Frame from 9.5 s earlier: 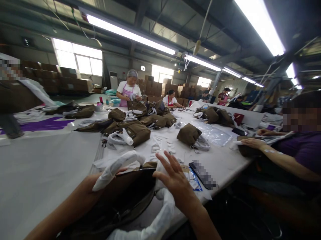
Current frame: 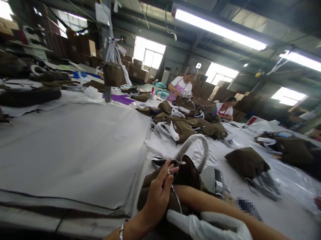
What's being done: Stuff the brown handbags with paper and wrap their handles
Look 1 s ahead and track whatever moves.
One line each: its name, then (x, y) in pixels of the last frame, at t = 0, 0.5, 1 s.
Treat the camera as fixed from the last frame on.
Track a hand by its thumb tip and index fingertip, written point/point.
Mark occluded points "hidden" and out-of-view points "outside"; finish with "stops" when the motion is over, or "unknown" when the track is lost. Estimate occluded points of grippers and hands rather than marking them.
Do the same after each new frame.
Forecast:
brown handbag with white-wrapped handles: (173, 190) (180, 191) (180, 191)
left hand: (172, 173)/(170, 157) (119, 167)/(118, 156) (83, 180)/(87, 169)

